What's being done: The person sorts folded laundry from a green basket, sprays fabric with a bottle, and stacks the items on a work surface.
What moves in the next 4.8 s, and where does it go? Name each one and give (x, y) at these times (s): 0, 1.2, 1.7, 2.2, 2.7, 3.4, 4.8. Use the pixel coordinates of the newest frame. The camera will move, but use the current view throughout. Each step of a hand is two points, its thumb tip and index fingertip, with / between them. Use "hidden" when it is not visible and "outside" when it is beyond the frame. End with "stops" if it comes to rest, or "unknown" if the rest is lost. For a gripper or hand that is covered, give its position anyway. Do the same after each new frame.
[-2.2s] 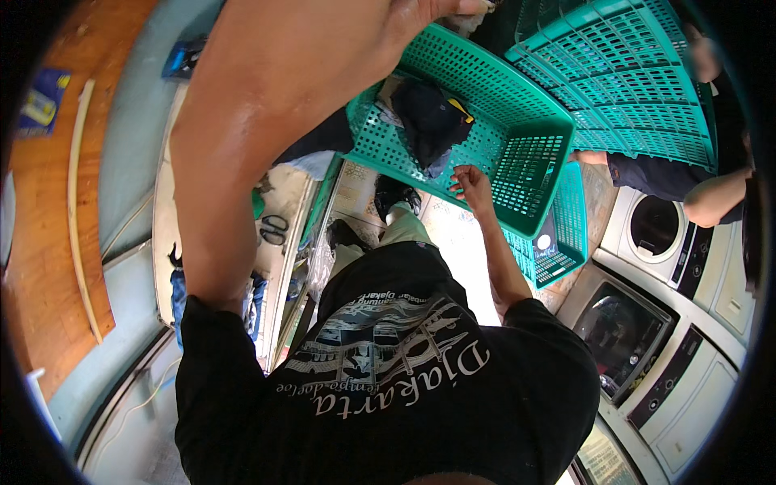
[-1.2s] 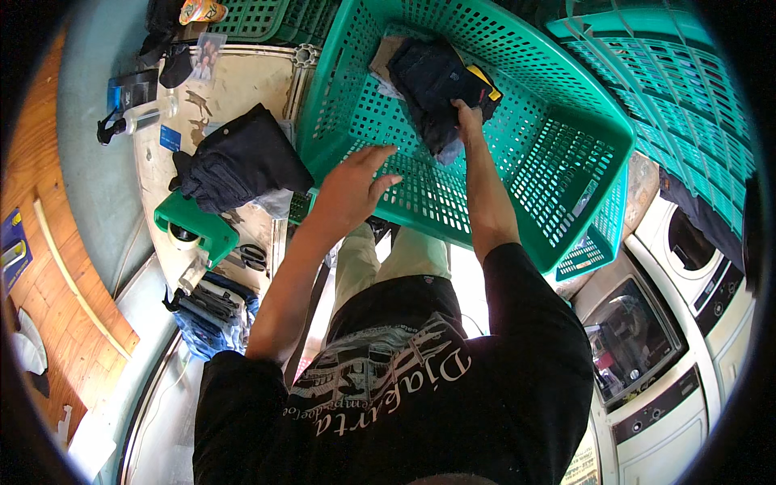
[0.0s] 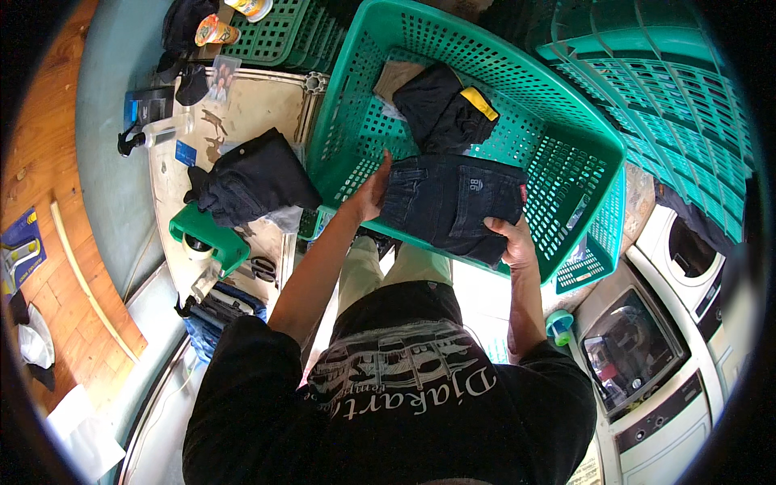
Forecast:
folded dark navy jeans: (451, 204) (228, 394) (202, 376) (202, 389) stops
left hand: (385, 147)/(412, 170) (234, 360)/(212, 316) (213, 389)/(200, 395) (222, 371)/(211, 375) (215, 375)/(217, 364) (217, 368)/(218, 359) (193, 382)/(201, 374)
right hand: (488, 223)/(492, 190) (294, 344)/(287, 303) (204, 385)/(192, 384) (202, 333)/(196, 345) (233, 358)/(206, 352) (221, 360)/(208, 349) (224, 357)/(214, 351)

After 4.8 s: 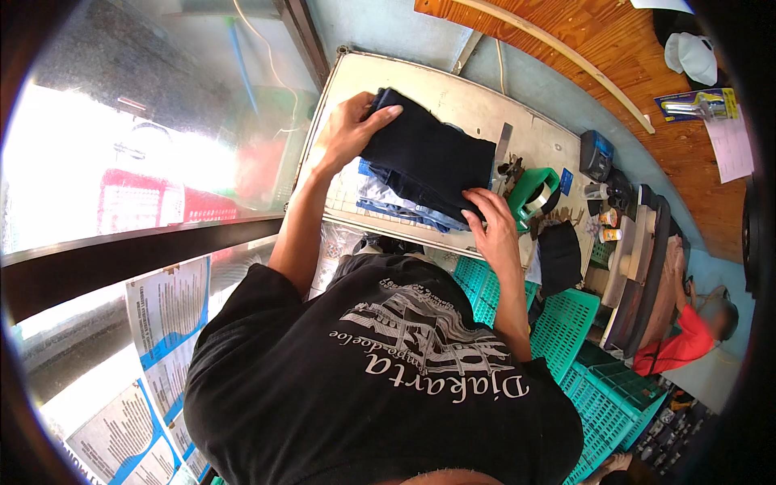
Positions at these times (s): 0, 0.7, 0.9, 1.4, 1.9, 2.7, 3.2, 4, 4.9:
folded dark navy jeans: (428, 154) (422, 163) (423, 163) (419, 140) (373, 154) (464, 226) (453, 205) (426, 162) (440, 157)
left hand: (401, 108)/(384, 117) (376, 132)/(365, 141) (371, 136)/(360, 141) (301, 155)/(313, 172) (292, 138)/(329, 111) (440, 249)/(463, 189) (365, 164)/(382, 145) (375, 125)/(357, 125) (396, 102)/(390, 81)
right hand: (465, 213)/(469, 194) (479, 183)/(495, 180) (474, 178)/(480, 166) (442, 146)/(435, 124) (408, 241)/(408, 209) (454, 266)/(479, 184) (500, 227)/(513, 193) (482, 183)/(492, 193) (487, 156)/(482, 155)

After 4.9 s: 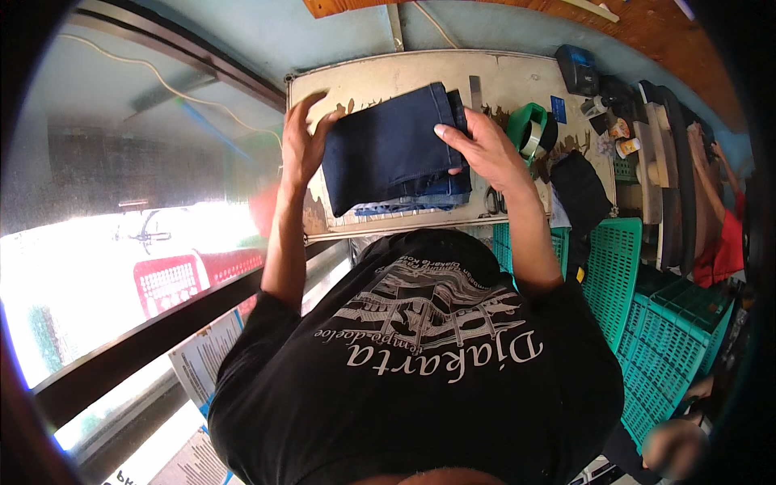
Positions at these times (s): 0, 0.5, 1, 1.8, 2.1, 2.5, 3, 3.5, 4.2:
left hand: (335, 112)/(324, 95) (360, 111)/(352, 114) (373, 122)/(361, 117) (326, 143)/(321, 158) (321, 142)/(322, 142) (314, 130)/(323, 133) (351, 134)/(343, 135) (329, 127)/(332, 137) (326, 110)/(323, 133)
right hand: (435, 126)/(435, 126) (429, 126)/(425, 126) (437, 161)/(452, 157) (429, 151)/(450, 152) (432, 151)/(441, 154) (434, 152)/(441, 147) (459, 143)/(479, 150) (465, 148)/(477, 161) (461, 156)/(474, 163)

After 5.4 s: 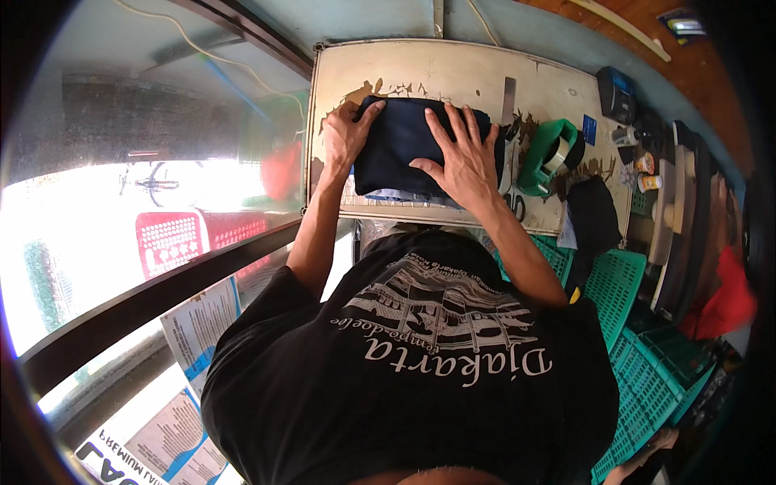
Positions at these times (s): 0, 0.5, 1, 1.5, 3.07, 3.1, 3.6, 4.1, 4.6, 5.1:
folded dark navy jeans: (418, 148) (411, 144) (407, 143) (407, 143) (423, 147) (421, 148) (440, 153) (430, 151) stops
left hand: (380, 103)/(360, 115) (386, 174)/(357, 164) (362, 198)/(357, 179) (359, 188)/(356, 186) (382, 109)/(352, 100) (381, 107)/(352, 95) (475, 106)/(473, 96) (488, 131)/(473, 115) (482, 132)/(477, 113) (475, 171)/(489, 144)
right hand: (413, 161)/(432, 110) (418, 163)/(432, 110) (421, 163)/(434, 110) (421, 164)/(436, 113) (417, 165)/(436, 115) (416, 165)/(435, 115) (496, 165)/(515, 160) (485, 167)/(492, 178) (484, 166)/(488, 179) (491, 158)/(494, 162)

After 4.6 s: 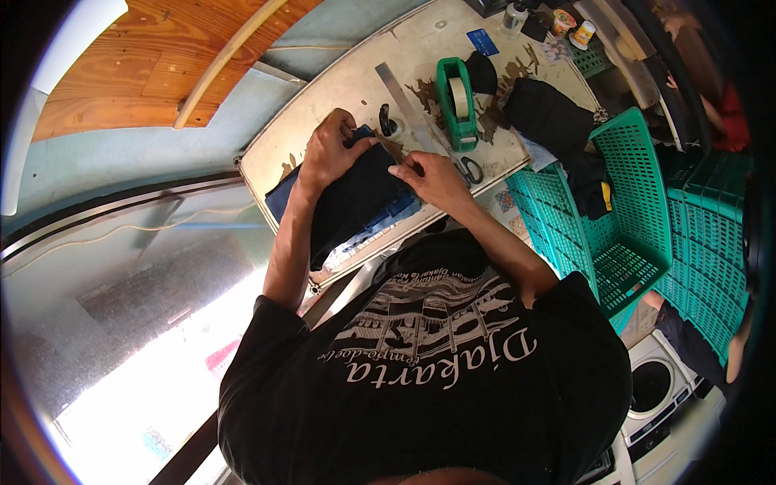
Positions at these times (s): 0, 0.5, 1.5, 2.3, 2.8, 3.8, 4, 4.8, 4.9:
clear spray bottle with black trigger: (389, 125) (389, 125) (448, 187) (415, 217) (398, 259) (469, 182) (476, 211) (403, 222) (419, 166)
left hand: (370, 144)/(354, 133) (383, 184)/(376, 152) (337, 135)/(346, 121) (245, 197)/(247, 187) (327, 137)/(318, 121) (379, 172)/(365, 144) (378, 173)/(365, 146) (232, 205)/(239, 184) (228, 232)/(235, 214)
right hand: (391, 172)/(408, 175) (399, 155)/(409, 153) (409, 123)/(410, 135) (390, 159)/(399, 163) (365, 240)/(374, 220) (461, 130)/(443, 143) (448, 168)/(444, 180) (348, 210)/(362, 184) (370, 154)/(387, 133)

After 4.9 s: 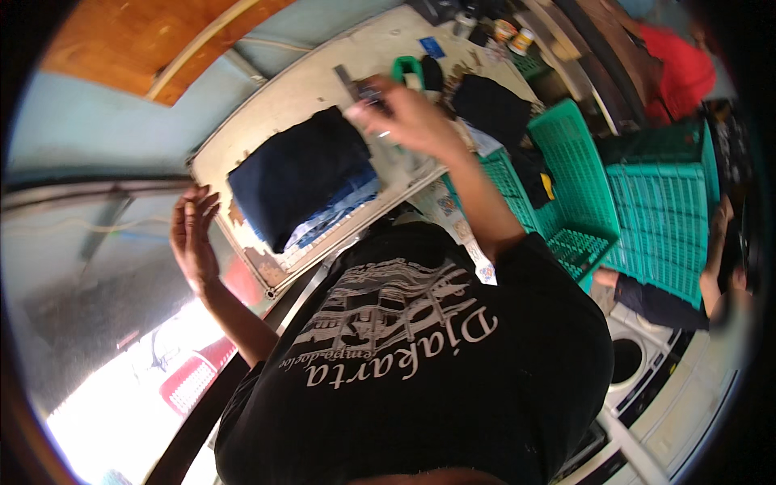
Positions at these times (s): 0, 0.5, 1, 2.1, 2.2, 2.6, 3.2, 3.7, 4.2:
clear spray bottle with black trigger: (394, 125) (361, 88) (365, 91) (347, 110) stops
black shorts with yellow trim: (535, 182) (535, 182) (535, 182) (535, 182) (535, 182) (535, 182) (529, 171) (511, 183) (520, 179)
left hand: (191, 203)/(199, 187) (249, 226)/(254, 212) (293, 221)/(298, 208) (527, 177)/(524, 173) (522, 177)/(517, 174) (521, 179)/(513, 177) (513, 181)/(507, 178) stops
right hand: (347, 117)/(358, 107) (337, 83)/(352, 66) (347, 93)/(346, 71) (542, 216)/(538, 214) (540, 218)/(537, 217) (524, 216)/(532, 222) (537, 176)/(533, 183) (514, 204)/(513, 210) (521, 188)/(521, 190)

